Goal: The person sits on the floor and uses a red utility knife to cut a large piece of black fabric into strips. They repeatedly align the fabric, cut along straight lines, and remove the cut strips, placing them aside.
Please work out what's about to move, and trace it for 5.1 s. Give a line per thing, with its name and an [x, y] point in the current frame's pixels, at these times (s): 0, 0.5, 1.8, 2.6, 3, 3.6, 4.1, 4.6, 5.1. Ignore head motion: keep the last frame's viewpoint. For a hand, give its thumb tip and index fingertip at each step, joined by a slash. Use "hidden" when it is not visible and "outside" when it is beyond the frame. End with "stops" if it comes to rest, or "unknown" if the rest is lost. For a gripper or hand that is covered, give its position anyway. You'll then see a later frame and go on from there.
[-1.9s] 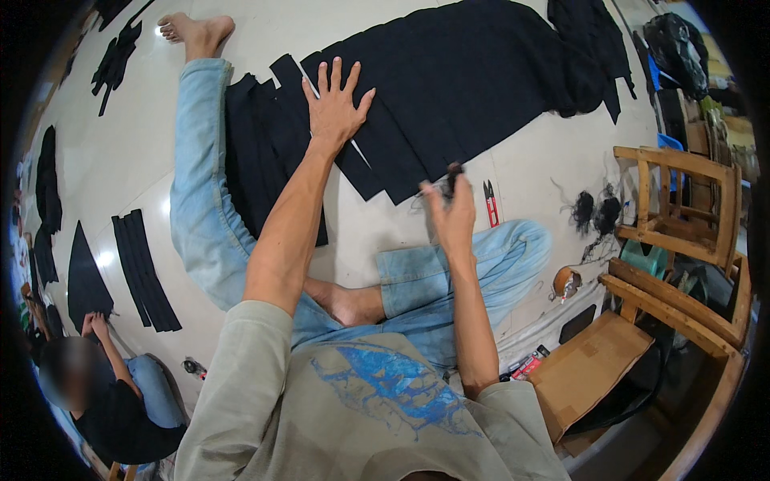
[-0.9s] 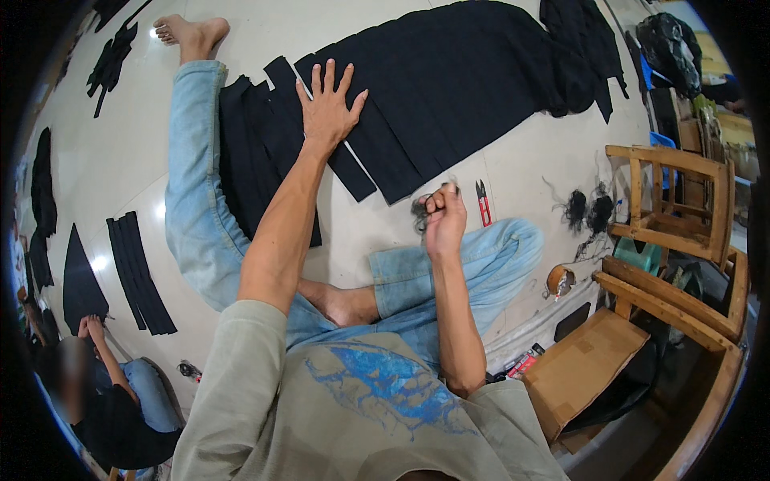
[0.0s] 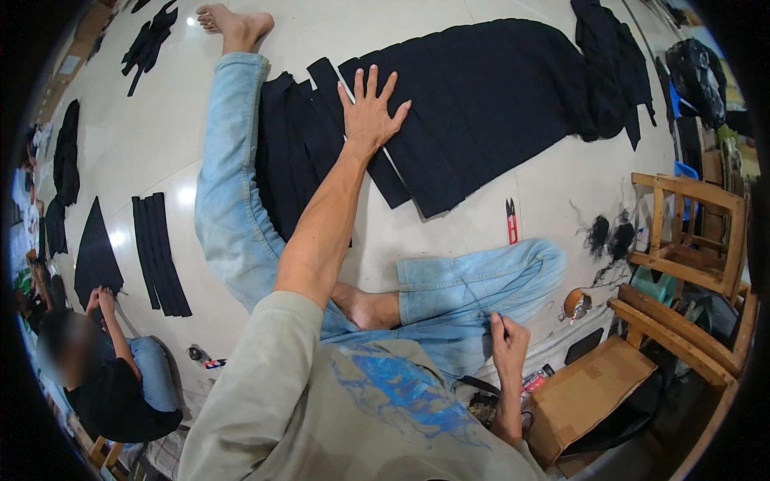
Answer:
tuft of black threads: [504, 259] [551, 295] [505, 308] [558, 391] [498, 243] [577, 238] [616, 235] [649, 229] [614, 230]
right hand: [496, 315]/[501, 332] [546, 294]/[548, 281] [531, 289]/[521, 302] [571, 373]/[561, 383] [483, 253]/[503, 245] [606, 314]/[600, 311] [621, 222]/[619, 225] [649, 223]/[651, 226] [615, 233]/[620, 230]

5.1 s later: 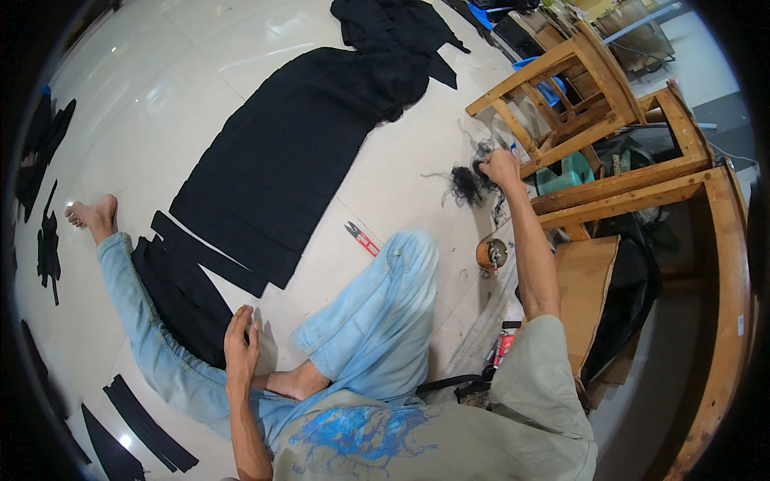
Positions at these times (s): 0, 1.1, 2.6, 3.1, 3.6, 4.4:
left hand: [254, 326]/[250, 310] [175, 257]/[168, 241] [188, 196]/[188, 193] [187, 195]/[187, 193] [178, 188]/[178, 186] [187, 198]/[188, 193]
right hand: [482, 170]/[487, 163] [458, 140]/[456, 136] [197, 190]/[194, 186] stops

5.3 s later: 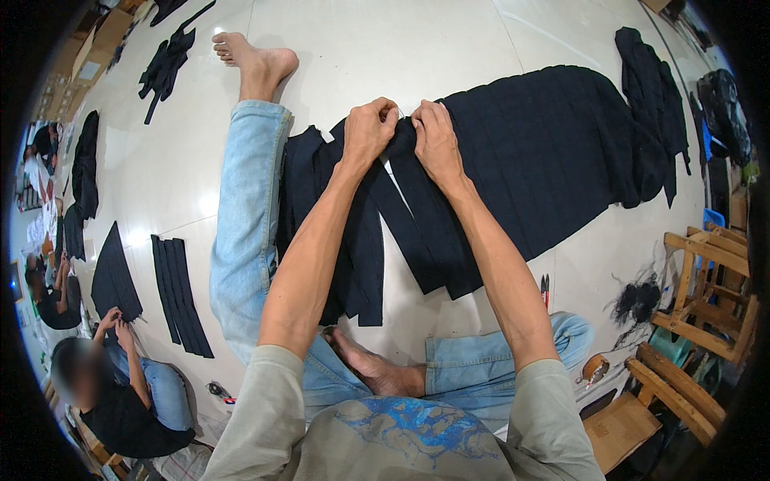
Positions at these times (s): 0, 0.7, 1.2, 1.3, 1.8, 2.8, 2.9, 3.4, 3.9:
long black thread strands: hidden hidden hidden hidden [378, 101] hidden hidden hidden [405, 65]
left hand: [395, 108]/[391, 105] [402, 106]/[394, 106] [403, 112]/[392, 115] [404, 108]/[395, 113] [349, 66]/[353, 63] [325, 16]/[326, 30] [293, 15]/[291, 25] [221, 13]/[202, 17] [375, 115]/[413, 100]
right hand: [419, 120]/[418, 115] [419, 121]/[418, 116] [417, 121]/[416, 116] [418, 121]/[417, 116] [414, 122]/[414, 117] [420, 210]/[447, 178] stops

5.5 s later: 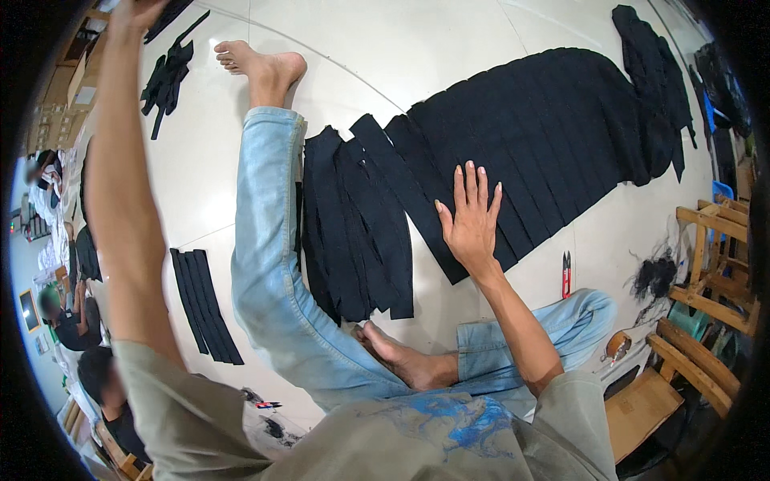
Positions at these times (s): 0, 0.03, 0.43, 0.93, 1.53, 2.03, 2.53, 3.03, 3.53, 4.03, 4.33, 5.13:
black fabric strip: [408, 196] [408, 196] [408, 196] [408, 196] [408, 196] [408, 196] [408, 196] [408, 196] [408, 196] [408, 196] [408, 196] [429, 252]
black fabric strip: [430, 185] [430, 185] [430, 185] [430, 185] [430, 185] [430, 185] [430, 185] [430, 185] [430, 185] [430, 185] [439, 206] [452, 238]
long black thread strands: [315, 48] [315, 47] [390, 71] [386, 73] [258, 24] [366, 58] [395, 87] [378, 88] [216, 3] [585, 273] [680, 277] hidden
left hand: outside outside [412, 117]/[409, 97] [401, 103]/[386, 110] [253, 2]/[254, 5] outside [409, 110]/[387, 114] [371, 81]/[370, 80] outside [587, 291]/[591, 258] [388, 243]/[399, 215] [448, 243]/[427, 200]

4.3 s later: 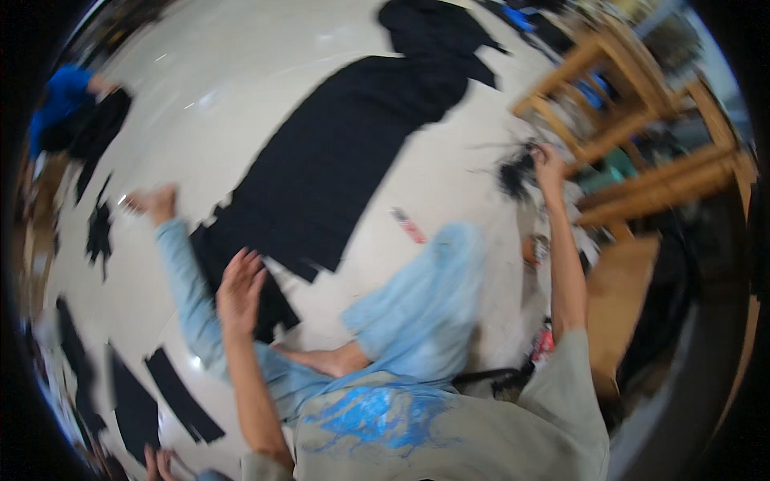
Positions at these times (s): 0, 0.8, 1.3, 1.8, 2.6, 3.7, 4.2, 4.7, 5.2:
black fabric strip: [292, 263] [312, 278] [296, 293] hidden hidden hidden hidden hidden hidden
black fabric strip: [254, 235] [296, 259] [265, 288] [235, 264] stops
left hand: [231, 270]/[238, 254] [302, 264]/[272, 243] [270, 248]/[252, 229] [296, 229]/[273, 207] [328, 261]/[327, 253] [344, 260]/[338, 239] stops
right hand: [524, 154]/[529, 151] [411, 235]/[407, 222] [296, 330]/[289, 295] [326, 285]/[323, 277] [342, 253]/[349, 245] [357, 255]/[360, 251] [347, 250]/[354, 248] [353, 247]/[356, 253] [366, 252]/[368, 262]

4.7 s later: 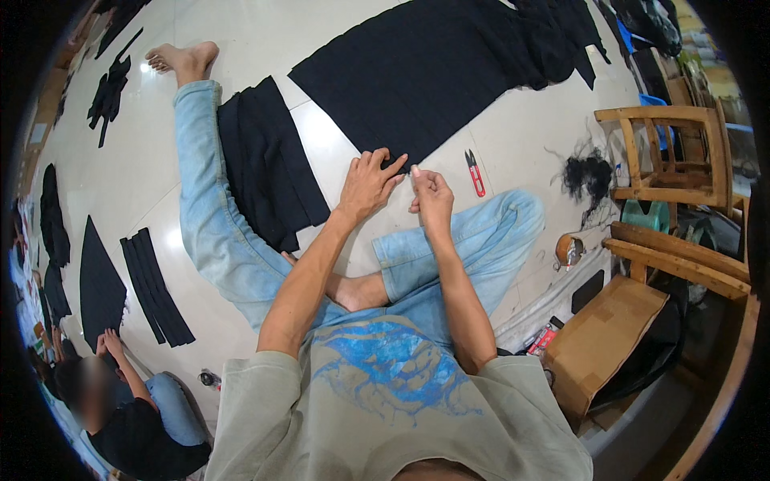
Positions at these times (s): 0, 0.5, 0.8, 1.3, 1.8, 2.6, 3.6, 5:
thin black thread strands: hidden [419, 186] [437, 193] [458, 218] [468, 245] [440, 195] [420, 184] [418, 197]
left hand: [401, 178]/[406, 157] [402, 180]/[407, 161] [404, 179]/[406, 159] [373, 102]/[355, 73] [359, 86]/[333, 61] [355, 80]/[328, 58] unknown
right hand: [419, 173]/[417, 181] [430, 184]/[427, 195] [459, 200]/[450, 208] [495, 235]/[495, 246] [533, 260]/[554, 250] [481, 189]/[475, 204] [428, 179]/[423, 187] [424, 183]/[426, 186]

